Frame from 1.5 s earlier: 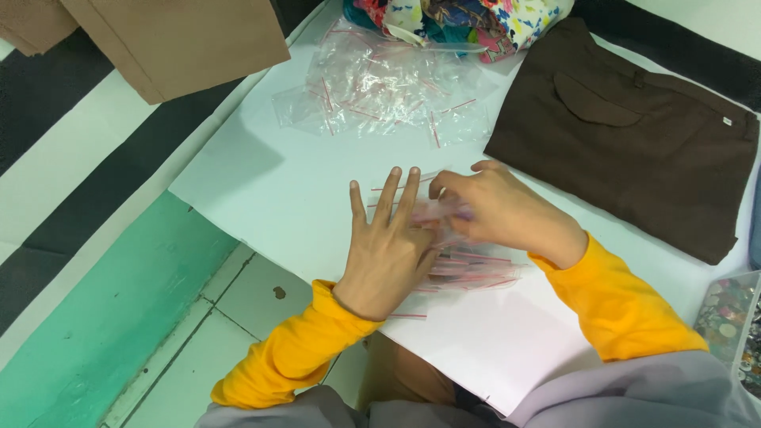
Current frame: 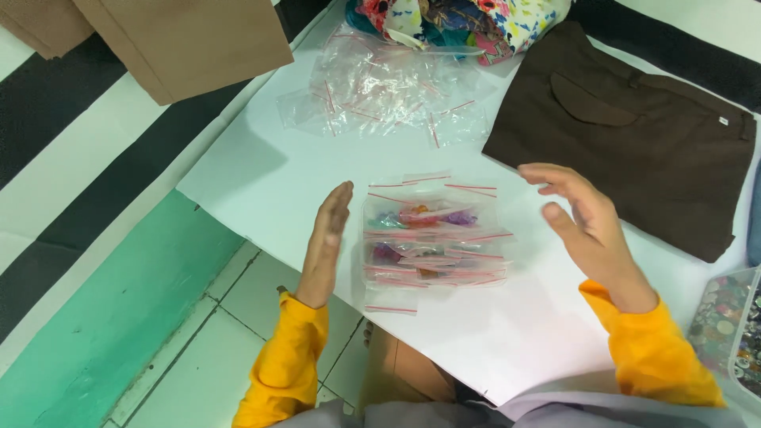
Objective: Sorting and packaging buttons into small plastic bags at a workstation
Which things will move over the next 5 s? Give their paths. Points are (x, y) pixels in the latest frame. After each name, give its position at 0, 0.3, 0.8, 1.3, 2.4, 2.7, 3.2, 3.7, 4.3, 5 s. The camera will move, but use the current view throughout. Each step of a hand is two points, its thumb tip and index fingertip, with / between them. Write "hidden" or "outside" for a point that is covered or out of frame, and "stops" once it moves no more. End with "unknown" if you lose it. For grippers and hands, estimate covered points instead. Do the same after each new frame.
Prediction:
small zip bag of pink buttons: (423, 214) (423, 215) (365, 166) (359, 169) hidden hidden hidden hidden hidden hidden
clear tub of filled zip bags: (433, 240) (432, 242) (385, 186) (386, 186) (384, 177) stops
left hand: (331, 236)/(341, 186) (320, 255)/(357, 214) (320, 228)/(316, 193) (341, 232)/(320, 203) (524, 279)/(524, 250) (613, 316)/(625, 283) (713, 360)/outside (741, 333)/(750, 334) outside outside
right hand: (547, 205)/(526, 175) (548, 257)/(499, 227) (482, 153)/(423, 144) (477, 141)/(414, 139) (534, 278)/(537, 254) (634, 345)/(635, 324) outside (749, 372)/outside outside outside

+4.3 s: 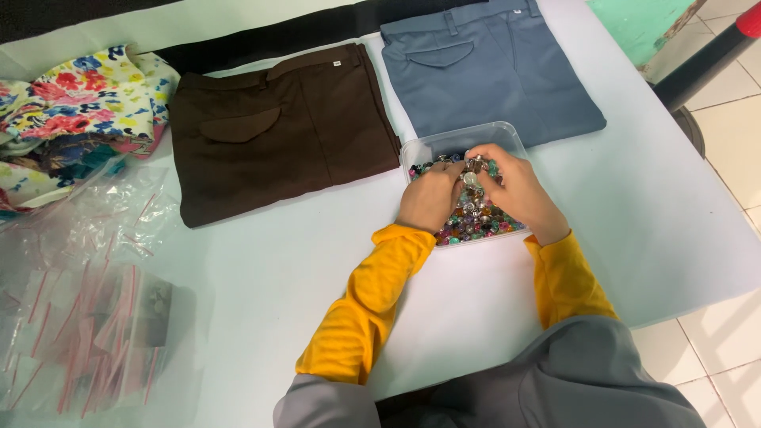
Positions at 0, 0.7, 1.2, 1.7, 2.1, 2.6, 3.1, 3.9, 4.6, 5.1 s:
pale green shiny button: hidden hidden hidden hidden (481, 185) (387, 282) (345, 230) (352, 228) (353, 219) (354, 218)
left hand: (460, 184)/(464, 166) (449, 185)/(451, 168) (443, 193)/(447, 190) (451, 210)/(456, 209) (461, 205)/(459, 208) (341, 207)/(344, 197) (323, 230)/(324, 227) stops
right hand: (480, 179)/(466, 154) (477, 176)/(478, 161) (469, 201)/(466, 193) (471, 197)/(474, 193) (480, 184)/(483, 185) (384, 285)/(376, 291) (338, 239)/(338, 232) (342, 233)/(340, 229) (343, 230)/(341, 222) (345, 226)/(343, 220)

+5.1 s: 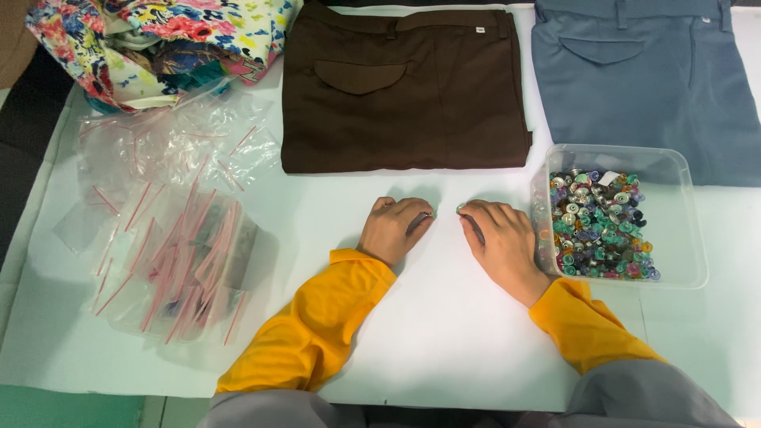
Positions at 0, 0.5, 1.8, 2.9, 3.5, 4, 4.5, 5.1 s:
pale green shiny button: hidden hidden hidden (618, 189) (587, 183) (400, 208) (375, 207) (371, 210)
pale green shiny button: hidden hidden hidden (628, 193) (614, 175) (443, 245) (403, 209) (401, 210)
left hand: (428, 219)/(431, 212) (449, 227)/(452, 208) (588, 200)/(599, 190) (605, 192)/(611, 191) (573, 191)/(586, 180) (398, 211)/(398, 204) (374, 209)/(375, 203) (375, 219)/(375, 201)
right hand: (462, 219)/(462, 212) (468, 248)/(462, 243) (624, 203)/(624, 192) (650, 192)/(645, 171) (628, 181)/(628, 176) (442, 254)/(445, 242) (400, 215)/(398, 204) (401, 216)/(398, 206)

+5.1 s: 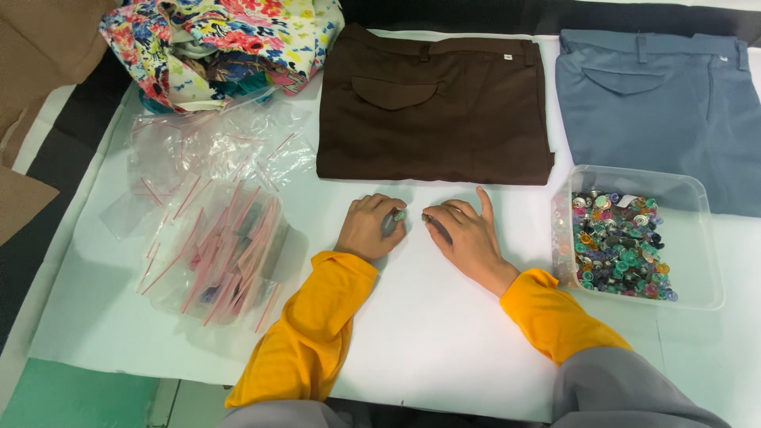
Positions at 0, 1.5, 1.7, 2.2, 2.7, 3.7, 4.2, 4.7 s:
left hand: (403, 224)/(404, 207) (403, 222)/(404, 209) (404, 222)/(405, 208) (405, 222)/(405, 208) (406, 223)/(406, 207) (606, 236)/(609, 208) (582, 225)/(586, 221) (642, 205)/(651, 195)
right hand: (429, 222)/(427, 212) (453, 221)/(452, 220) (457, 222)/(455, 221) (464, 227)/(467, 215) (485, 224)/(485, 222) (612, 262)/(627, 207) (631, 238)/(625, 221) (664, 219)/(667, 203)

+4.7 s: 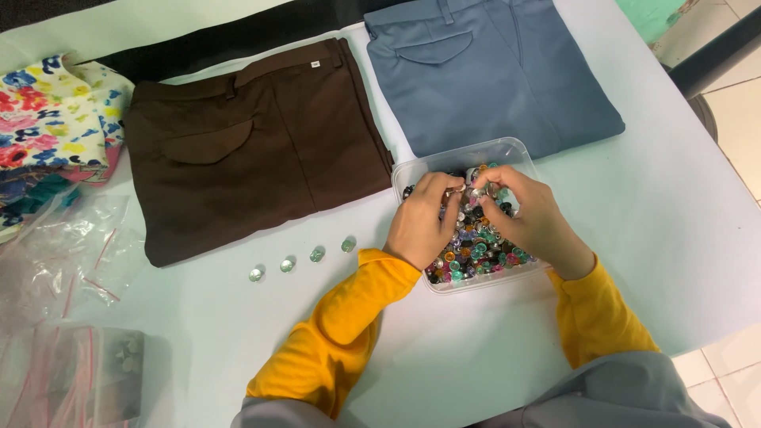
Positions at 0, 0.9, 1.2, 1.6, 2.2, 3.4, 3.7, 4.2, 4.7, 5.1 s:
pale green shiny button: hidden (467, 199) (467, 202) (461, 203) (317, 285) (333, 281) (332, 279) (335, 274) stops
pale green shiny button: hidden (475, 206) (473, 209) (472, 205) (330, 327) (340, 278) (341, 278) (344, 275) hidden hidden
left hand: (455, 196)/(460, 183) (460, 209)/(458, 200) (461, 210)/(460, 202) (456, 212)/(453, 206) (310, 300)/(308, 290) (325, 297)/(322, 292) (322, 294)/(317, 287) (323, 295)/(324, 286) (321, 297)/(312, 268) (322, 294)/(307, 262)
right hand: (482, 200)/(477, 185) (481, 200)/(481, 204) (475, 209)/(474, 205) (477, 203)/(476, 199) (337, 325)/(328, 326) (342, 280)/(339, 279) (344, 278)/(339, 279) (346, 278)/(340, 272) (326, 290)/(314, 266) (320, 293)/(306, 262)

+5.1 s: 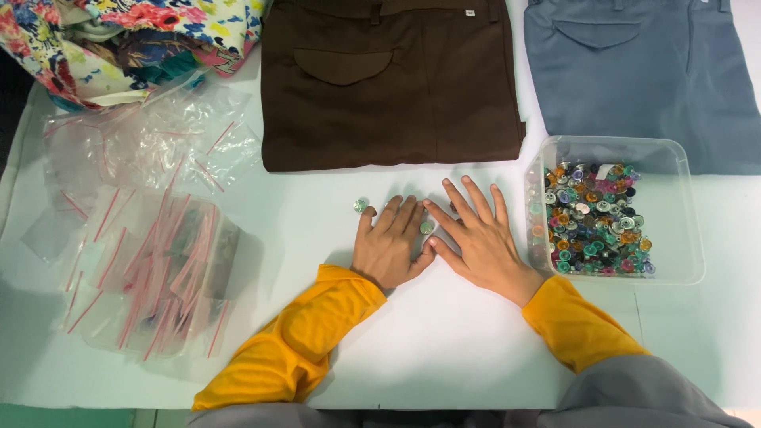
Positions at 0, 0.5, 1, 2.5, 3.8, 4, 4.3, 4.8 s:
left hand: (428, 241)/(422, 205) (428, 241)/(420, 207) (429, 243)/(425, 212) (589, 172)/(590, 169) (601, 187)/(615, 184) (603, 188)/(621, 182) (612, 192)/(616, 186) (616, 192)/(623, 190)
right hand: (431, 238)/(425, 204) (431, 241)/(424, 208) (442, 241)/(441, 206) (633, 207)/(620, 188) (659, 194)/(642, 194) (651, 195)/(636, 204) (655, 194)/(641, 197) (651, 190)/(644, 182)

